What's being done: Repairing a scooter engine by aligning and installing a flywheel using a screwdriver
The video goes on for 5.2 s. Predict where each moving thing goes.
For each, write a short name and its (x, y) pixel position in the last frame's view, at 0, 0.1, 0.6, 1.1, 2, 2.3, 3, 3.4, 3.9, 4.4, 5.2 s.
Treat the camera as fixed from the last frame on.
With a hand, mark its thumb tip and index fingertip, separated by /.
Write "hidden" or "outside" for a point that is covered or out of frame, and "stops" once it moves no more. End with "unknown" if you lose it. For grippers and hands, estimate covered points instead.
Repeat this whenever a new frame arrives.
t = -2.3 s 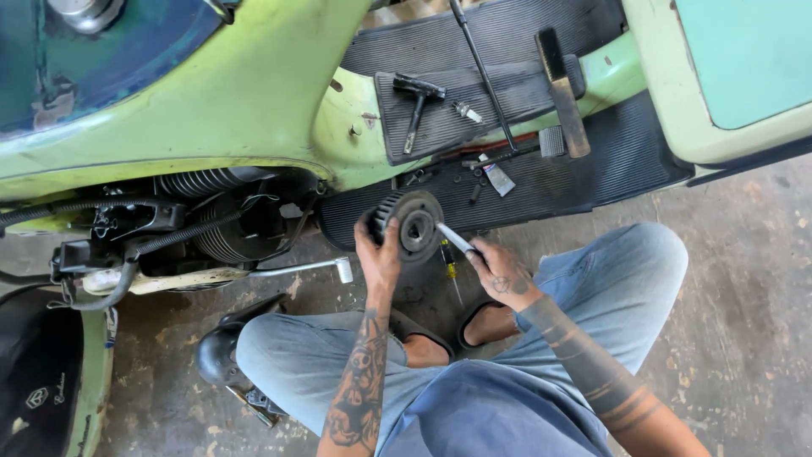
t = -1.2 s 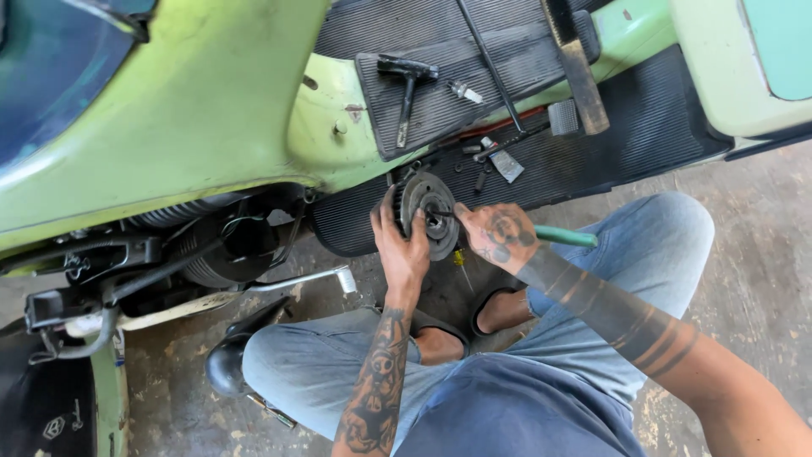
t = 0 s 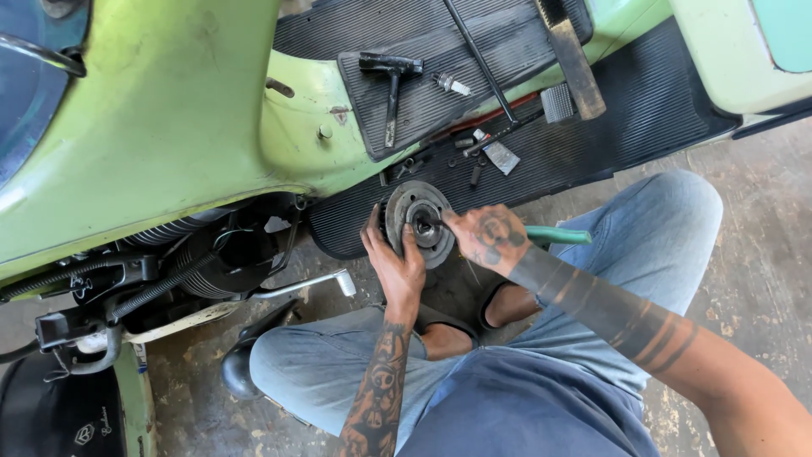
green-handled scraper blade tool: (533, 234) (530, 241) (528, 239) (527, 241) (530, 229) (536, 232) (534, 219) (533, 227) (528, 208) (529, 237) (519, 227)
right hand: (459, 230)/(455, 217) (460, 230)/(454, 216) (454, 225)/(458, 234) (457, 234)/(448, 217) (476, 222)/(453, 205) (461, 226)/(454, 207) (461, 221)/(450, 206) (461, 226)/(453, 213) (451, 223)/(447, 218) (459, 207)/(455, 194) (450, 229)/(438, 215)

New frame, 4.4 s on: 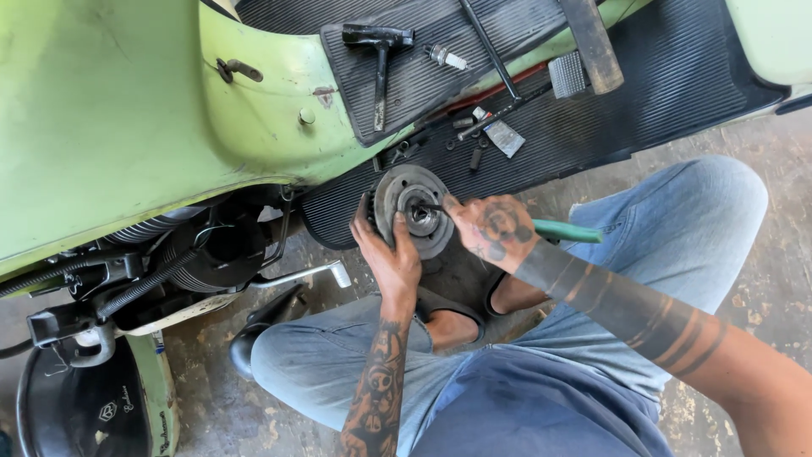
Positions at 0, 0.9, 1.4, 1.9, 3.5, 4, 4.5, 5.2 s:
green-handled scraper blade tool: (540, 227) (530, 214) (531, 202) (529, 184) (537, 185) (531, 187) stops
left hand: (402, 216)/(368, 198) (395, 212)/(366, 193) (397, 206)/(365, 187) (395, 206)/(365, 184) (403, 204)/(371, 188) (398, 204)/(370, 182) stops
right hand: (463, 197)/(458, 182) (454, 218)/(442, 203) (479, 181)/(459, 188) (484, 180)/(458, 181) (487, 183)/(460, 184) (471, 186)/(462, 189) (480, 181)/(448, 184) (471, 185)/(452, 175)

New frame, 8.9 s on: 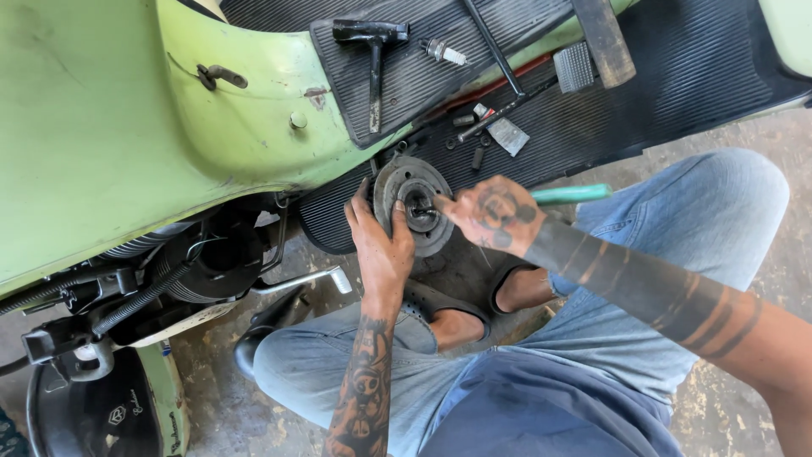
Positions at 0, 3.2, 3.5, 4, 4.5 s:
left hand: (401, 205)/(370, 181) (402, 202)/(384, 164) stops
right hand: (490, 186)/(461, 189) (480, 199)/(496, 208) (484, 199)/(487, 206) (469, 199)/(452, 189) (485, 187)/(473, 191)

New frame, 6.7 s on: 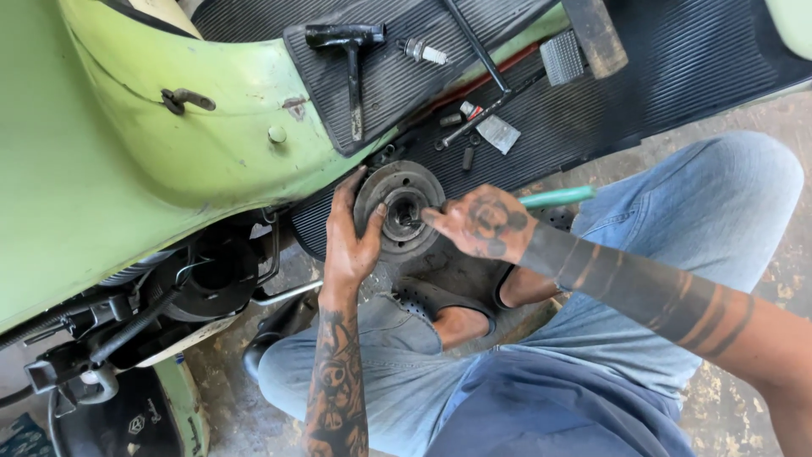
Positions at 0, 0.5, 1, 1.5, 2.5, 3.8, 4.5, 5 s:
round gray finned flywheel: (401, 211) (401, 211) (402, 211) (400, 212) (391, 229) (392, 232) (408, 256) (383, 230)
green-handled scraper blade tool: (527, 202) (527, 207) (528, 208) (523, 203) (554, 235) (521, 257) (560, 249) (496, 255)
left hand: (385, 209)/(368, 170) (386, 210)/(367, 170) (387, 210)/(369, 170) (384, 211)/(366, 172) (375, 229)/(341, 200) (394, 244)/(356, 214) (402, 292)/(397, 253) (375, 237)/(342, 212)
right hand: (466, 193)/(459, 205) (472, 196)/(453, 203) (478, 194)/(456, 202) (468, 197)/(460, 206) (475, 227)/(473, 221) (475, 247)/(474, 236) (530, 237)/(531, 225) (461, 244)/(460, 227)

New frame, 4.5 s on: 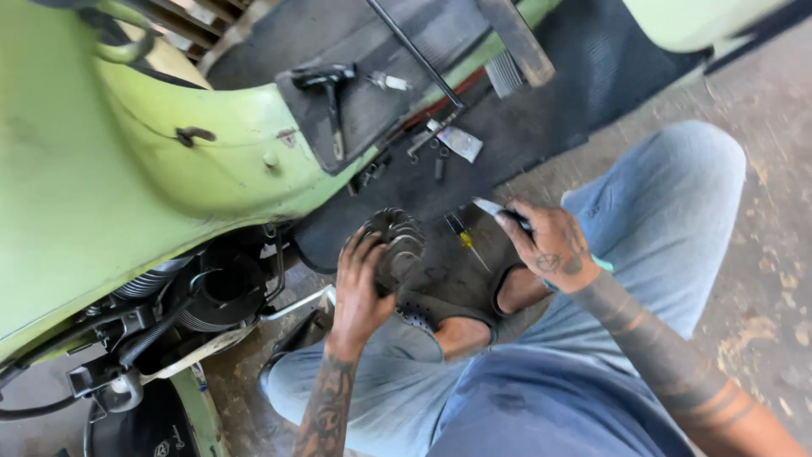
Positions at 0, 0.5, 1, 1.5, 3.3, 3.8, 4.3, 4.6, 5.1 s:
round gray finned flywheel: (395, 249) (369, 225) (375, 224) (378, 224) (382, 220) (383, 223) (384, 227) (388, 244) (387, 229)
green-handled scraper blade tool: (533, 230) (475, 240) (488, 239) (493, 240) (500, 227) (497, 202) (502, 220) (498, 247) (495, 208)
left hand: (393, 283)/(383, 245) (361, 231)/(333, 213) (359, 220)/(337, 208) (366, 224)/(338, 219) (378, 229)/(340, 226) (374, 224)/(342, 220) (375, 225)/(342, 227) (367, 234)/(352, 236) (362, 213)/(353, 236)
right hand: (504, 221)/(505, 210) (441, 233)/(440, 218) (415, 231)/(408, 222) (414, 228)/(422, 233) (434, 224)/(422, 220) (445, 197)/(437, 205) (424, 222)/(419, 213) (423, 242)/(417, 227) (426, 217)/(415, 210)

